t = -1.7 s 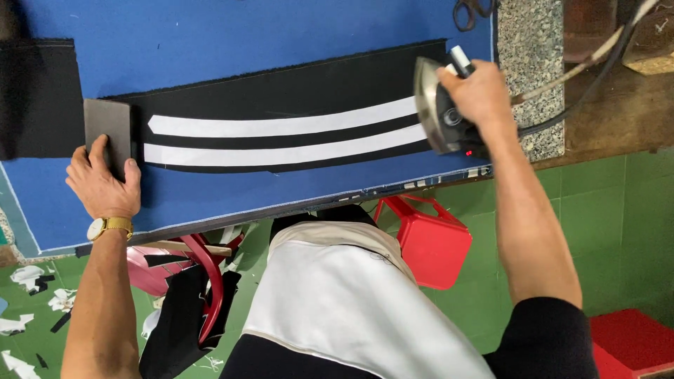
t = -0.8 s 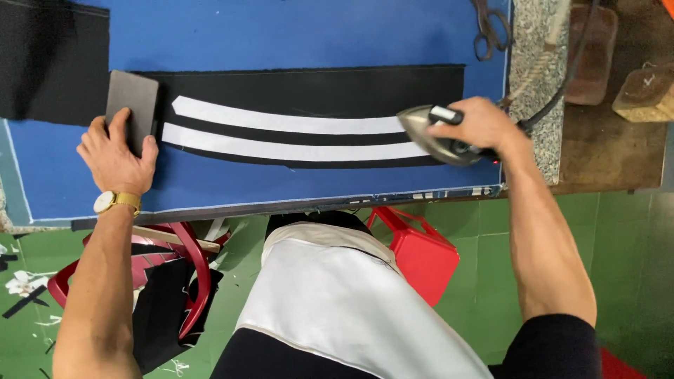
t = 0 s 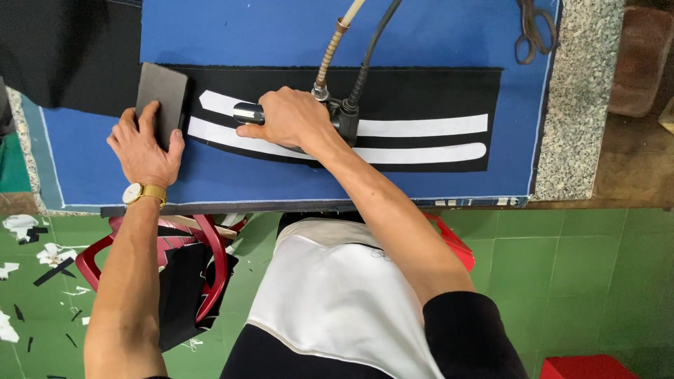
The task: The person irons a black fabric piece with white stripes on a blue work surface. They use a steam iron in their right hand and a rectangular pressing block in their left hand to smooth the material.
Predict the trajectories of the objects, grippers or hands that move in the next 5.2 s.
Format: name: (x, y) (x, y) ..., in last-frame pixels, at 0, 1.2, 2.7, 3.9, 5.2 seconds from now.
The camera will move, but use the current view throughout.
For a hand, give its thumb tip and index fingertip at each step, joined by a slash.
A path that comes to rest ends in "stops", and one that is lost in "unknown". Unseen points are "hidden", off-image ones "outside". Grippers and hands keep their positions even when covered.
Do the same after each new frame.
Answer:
black and silver steam iron: (295, 131) (511, 139) (273, 137) (491, 134) (267, 136)
right hand: (237, 132)/(275, 124) (507, 102)/(528, 130) (214, 131)/(250, 132) (497, 94)/(504, 114) (208, 119)/(239, 131)

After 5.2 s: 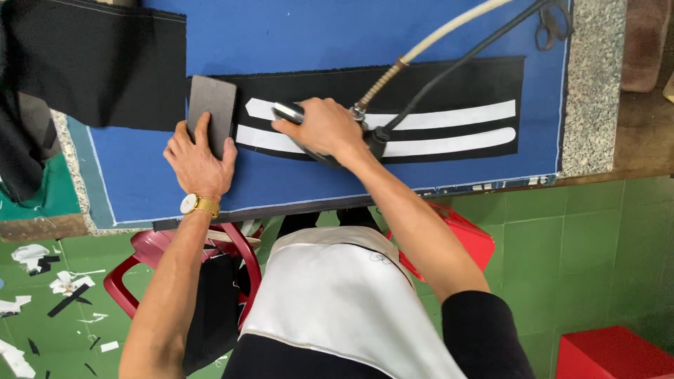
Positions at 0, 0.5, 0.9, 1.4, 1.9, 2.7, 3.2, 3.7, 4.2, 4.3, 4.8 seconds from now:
black and silver steam iron: (329, 137) (356, 123) (512, 107) (533, 111) (418, 133) (367, 141) (496, 126) (530, 116) (492, 130) (461, 133) (301, 139)
gray rectangular pressing block: (211, 115) (212, 114) (212, 115) (212, 116) (211, 115) (211, 116) (212, 117) (212, 118) (212, 117) (210, 117) (194, 126)
left hand: (230, 139)/(205, 115) (231, 139)/(206, 114) (231, 138)/(207, 114) (228, 139)/(207, 115) (230, 139)/(207, 115) (230, 140)/(206, 114) (228, 141)/(207, 117) (228, 141)/(207, 116) (228, 142)/(205, 118) (230, 143)/(204, 116) (218, 158)/(188, 128)
right hand: (274, 125)/(302, 135) (323, 101)/(343, 108) (529, 57)/(531, 80) (533, 73)/(553, 98) (381, 132)/(404, 135) (318, 132)/(336, 136) (494, 95)/(497, 114) (534, 72)/(549, 100) (475, 113)/(496, 125) (441, 129)/(465, 135) (251, 136)/(276, 143)

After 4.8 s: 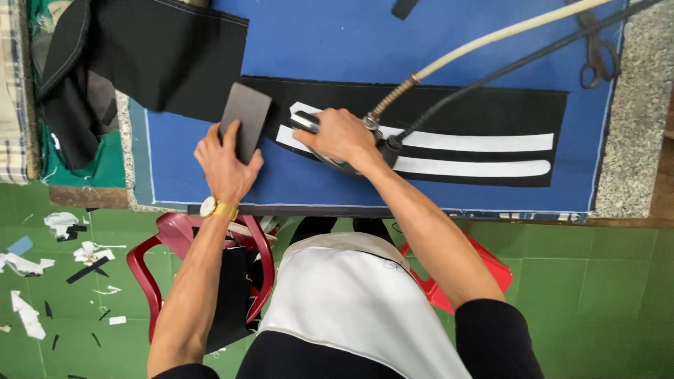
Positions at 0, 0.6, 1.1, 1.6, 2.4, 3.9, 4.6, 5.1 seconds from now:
black and silver steam iron: (342, 145) (310, 128) (310, 132) (362, 150) (557, 151) (323, 143) (306, 130) (429, 157)
gray rectangular pressing block: (242, 121) (203, 131) (204, 131) (203, 132) (203, 134) (202, 130) (203, 130) (243, 132)
left hand: (258, 153)/(237, 122) (216, 154)/(197, 133) (220, 153)/(198, 132) (218, 153)/(196, 132) (217, 153)/(196, 134) (218, 154)/(194, 135) (220, 153)/(195, 134) (259, 158)/(239, 131)
right hand: (297, 136)/(318, 146) (265, 141)/(283, 133) (261, 142)/(283, 131) (318, 156)/(336, 151) (561, 114)/(568, 136) (270, 139)/(296, 139) (255, 125)/(283, 115) (398, 140)/(415, 150)

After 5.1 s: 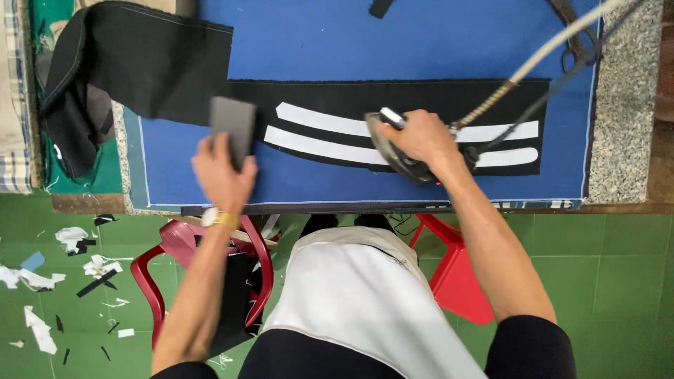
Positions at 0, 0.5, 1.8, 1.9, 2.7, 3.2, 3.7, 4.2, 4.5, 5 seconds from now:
black and silver steam iron: (411, 147) (430, 148) (427, 147) (427, 148) (299, 131) (322, 134) (486, 150) (548, 140) (546, 138) (553, 154)
gray rectangular pressing block: (232, 134) (339, 118) (248, 120) (236, 125) (224, 126) stops
left hand: (249, 159)/(227, 132) (345, 146)/(338, 120) (262, 148)/(247, 121) (252, 152)/(236, 127) (240, 145)/(224, 128) stops
right hand: (378, 132)/(397, 142) (399, 130)/(419, 143) (398, 128)/(422, 144) (396, 130)/(420, 145) (245, 136)/(276, 133) (274, 127)/(310, 135) (474, 124)/(481, 136) (550, 103)/(567, 126) (549, 100)/(564, 123) (576, 134)/(585, 150)

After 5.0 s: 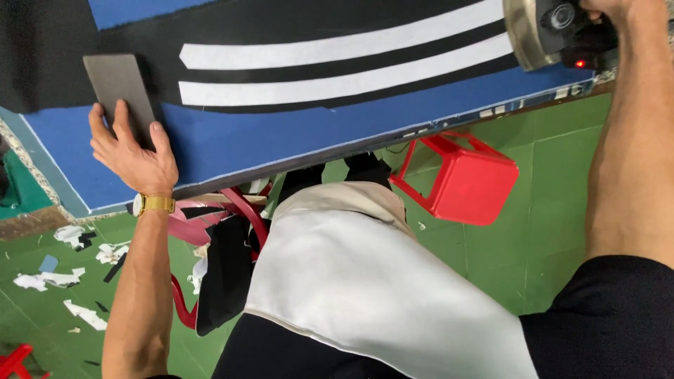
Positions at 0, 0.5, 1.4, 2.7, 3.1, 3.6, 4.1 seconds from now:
black and silver steam iron: (556, 23) (530, 24) (320, 82) outside (449, 38) (286, 75) (316, 66)
right hand: outside/(598, 8) outside (246, 89)/(286, 81) outside (413, 42)/(441, 41) (241, 117)/(268, 97) (260, 67)/(297, 69)

